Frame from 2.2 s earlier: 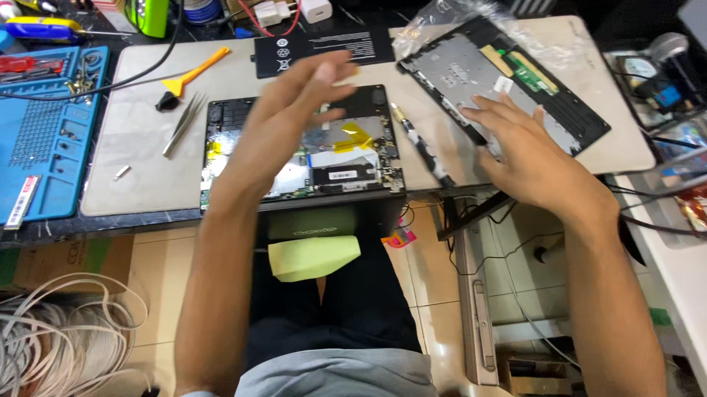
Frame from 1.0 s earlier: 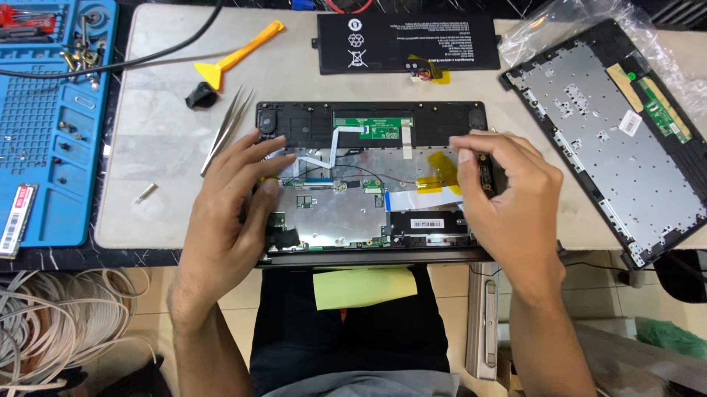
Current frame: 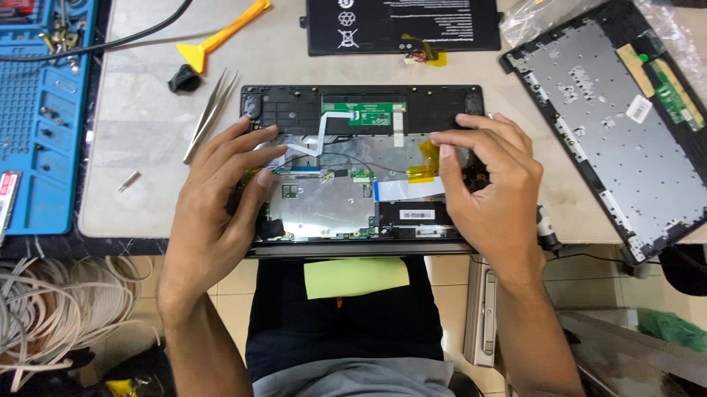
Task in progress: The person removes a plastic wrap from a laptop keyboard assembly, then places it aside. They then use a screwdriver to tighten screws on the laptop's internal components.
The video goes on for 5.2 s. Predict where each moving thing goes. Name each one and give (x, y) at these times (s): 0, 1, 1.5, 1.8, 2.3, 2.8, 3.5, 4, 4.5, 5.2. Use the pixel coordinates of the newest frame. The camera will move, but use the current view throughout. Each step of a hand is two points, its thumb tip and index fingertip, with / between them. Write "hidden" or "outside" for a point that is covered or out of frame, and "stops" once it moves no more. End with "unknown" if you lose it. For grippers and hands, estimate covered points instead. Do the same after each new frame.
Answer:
left hand: (266, 174)/(285, 151) (323, 185)/(334, 157) (351, 176)/(389, 165) (367, 206)/(380, 169) (350, 206)/(371, 184) (342, 205)/(367, 189) (348, 205)/(373, 189) stops
right hand: (446, 144)/(435, 140) (644, 173)/(612, 143) (643, 200)/(590, 164) (633, 177)/(590, 157) (397, 238)/(381, 229) (398, 230)/(391, 218) (396, 226)/(395, 221) (399, 217)/(402, 218) (398, 214)/(402, 214) (399, 212)/(399, 210)

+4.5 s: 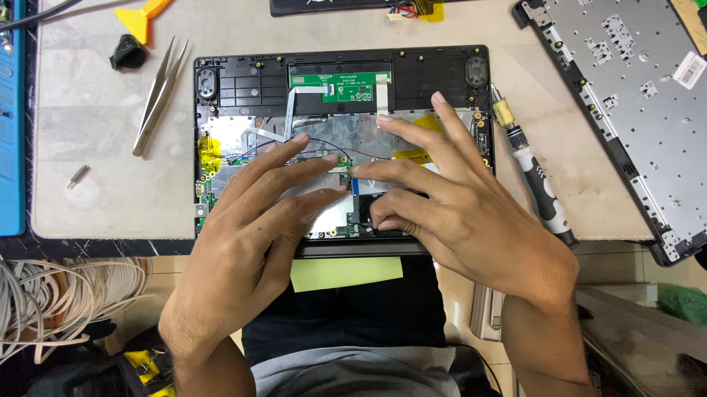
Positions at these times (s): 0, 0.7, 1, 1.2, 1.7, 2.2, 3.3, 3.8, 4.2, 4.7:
left hand: (309, 209)/(345, 188) (308, 208)/(344, 187) (308, 207)/(344, 189) (305, 207)/(344, 190) (301, 209)/(342, 191) (309, 221)/(330, 189) (281, 240)/(224, 148) (278, 235)/(205, 155) (273, 239)/(144, 148) (260, 248)/(114, 165)
right hand: (375, 217)/(380, 216) (375, 216)/(376, 212) (378, 217)/(373, 212) (385, 214)/(379, 215) (396, 204)/(388, 209) (387, 223)/(378, 214) (308, 233)/(298, 151) (299, 237)/(279, 152) (295, 235)/(275, 153) (290, 240)/(276, 154)

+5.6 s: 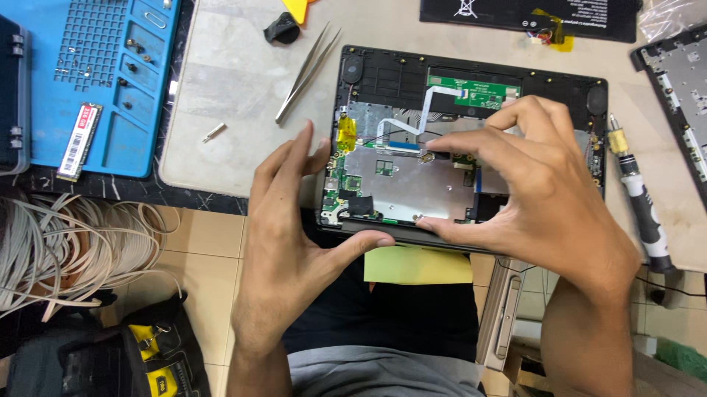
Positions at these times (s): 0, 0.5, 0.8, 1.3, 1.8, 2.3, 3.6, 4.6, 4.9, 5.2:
grey and black precision screwdriver: (637, 196) (637, 196) (637, 196) (637, 196) (637, 196) (637, 196) hidden (472, 157) (575, 130) (496, 168)
small metal screwdriver bit: (613, 120) (613, 120) (613, 120) (613, 120) (613, 120) (613, 120) hidden hidden hidden (404, 220)
left hand: (392, 241)/(305, 123) (373, 238)/(355, 194) (324, 207)/(337, 209) (311, 205)/(321, 214) (311, 204)/(321, 213) (315, 205)/(323, 211) (350, 204)/(354, 196) (365, 187)/(354, 155) (377, 199)/(383, 185) (378, 206)/(406, 196)
right hand: (425, 224)/(432, 144) (426, 227)/(429, 149) (419, 229)/(430, 150) (424, 225)/(436, 153) (422, 223)/(438, 151) (422, 231)/(436, 150) (506, 166)/(535, 134) (468, 175)/(493, 142) (549, 127)/(591, 99) (474, 174)/(511, 140)

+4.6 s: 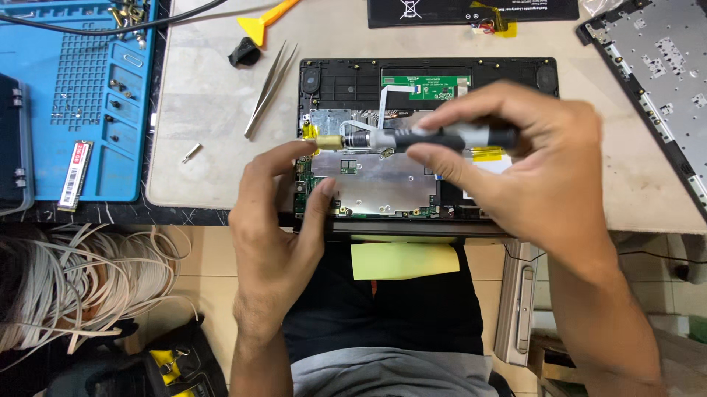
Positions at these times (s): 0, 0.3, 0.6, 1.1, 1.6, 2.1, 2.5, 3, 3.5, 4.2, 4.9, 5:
grey and black precision screwdriver: (411, 138) (483, 97) (430, 145) (425, 147) (410, 177) (376, 189) (357, 180) (366, 177) (376, 174) (400, 104) (412, 93) (406, 101)
small metal screwdriver bit: hidden hidden (364, 207) hidden hidden hidden hidden hidden hidden (360, 190) (355, 183) (353, 185)
left hand: (323, 179)/(308, 151) (335, 189)/(339, 176) (340, 197)/(362, 183) (360, 201)/(363, 192) (353, 197)/(364, 196) (383, 242)/(354, 192) (380, 241)/(349, 201) (377, 240)/(366, 196) (378, 242)/(356, 203) (379, 237)/(350, 209) (376, 234)/(341, 195) (377, 235)/(341, 190)
right hand: (408, 154)/(425, 122) (450, 97)/(484, 68) (401, 150)/(431, 115) (392, 154)/(421, 115) (386, 183)/(418, 152) (340, 182)/(356, 147) (333, 185)/(366, 147) (317, 185)/(391, 161) (388, 183)/(377, 159) (388, 136)/(390, 87) (387, 134)/(395, 93) (384, 141)/(393, 101)

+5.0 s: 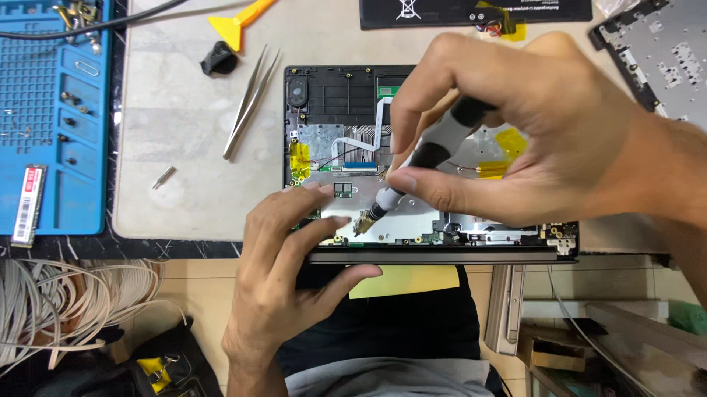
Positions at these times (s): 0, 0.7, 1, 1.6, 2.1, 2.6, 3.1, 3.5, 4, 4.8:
grey and black precision screwdriver: (426, 157) (405, 201) (403, 207) (392, 224) (380, 230) (369, 234) (411, 190) (371, 145) (377, 157) (399, 160)
small metal screwdriver bit: (356, 234) hidden hidden hidden hidden hidden hidden (187, 213) hidden hidden
left hand: (379, 269)/(338, 222) (380, 271)/(332, 231) (379, 272)/(335, 231) (379, 275)/(334, 232) (376, 273)/(332, 217) (381, 278)/(342, 235) (316, 236)/(310, 228) (180, 216)/(177, 216) (157, 179)/(134, 171) (167, 147)/(155, 161)
right hand: (391, 182)/(402, 138) (389, 232)/(375, 201) (386, 230)/(370, 194) (384, 254)/(358, 230) (369, 302)/(324, 261) (373, 234)/(344, 210) (378, 225)/(427, 167) (342, 161)/(386, 107) (352, 173)/(397, 125) (374, 173)/(426, 130)

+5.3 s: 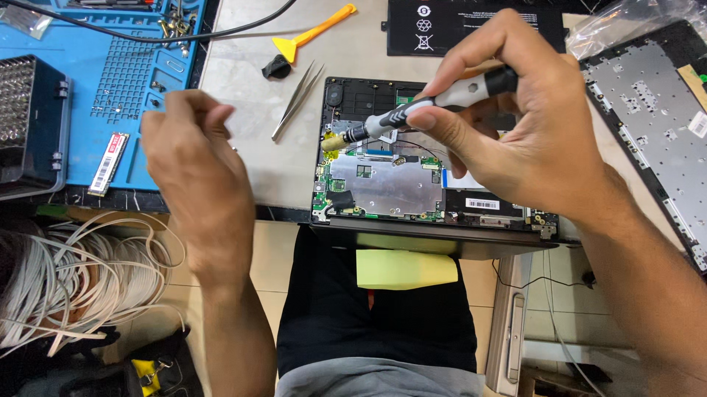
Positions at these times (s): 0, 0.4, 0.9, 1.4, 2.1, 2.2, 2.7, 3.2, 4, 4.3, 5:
grey and black precision screwdriver: (420, 109) (442, 116) (444, 123) (450, 124) (454, 133) (461, 129) (428, 149) (408, 182) (377, 174) (381, 173) (375, 181)
small metal screwdriver bit: hidden (332, 164) (333, 163) (339, 166) (355, 185) (371, 192) (369, 201) hidden hidden hidden hidden
left hand: (219, 100)/(213, 111) (317, 153)/(332, 152) (307, 155)/(326, 161) (312, 164)/(330, 167) (373, 203)/(348, 180) (386, 224)/(358, 175) (390, 229)/(363, 193) (391, 230)/(370, 186) (386, 232)/(365, 185) stops
right hand: (409, 113)/(440, 85) (441, 94)/(478, 88) (451, 102)/(491, 95) (460, 99)/(495, 95) (450, 132)/(486, 90) (453, 123)/(483, 83) (419, 146)/(440, 121) (391, 184)/(398, 183) (382, 192)/(368, 166) (393, 196)/(373, 163) (382, 204)/(356, 174)

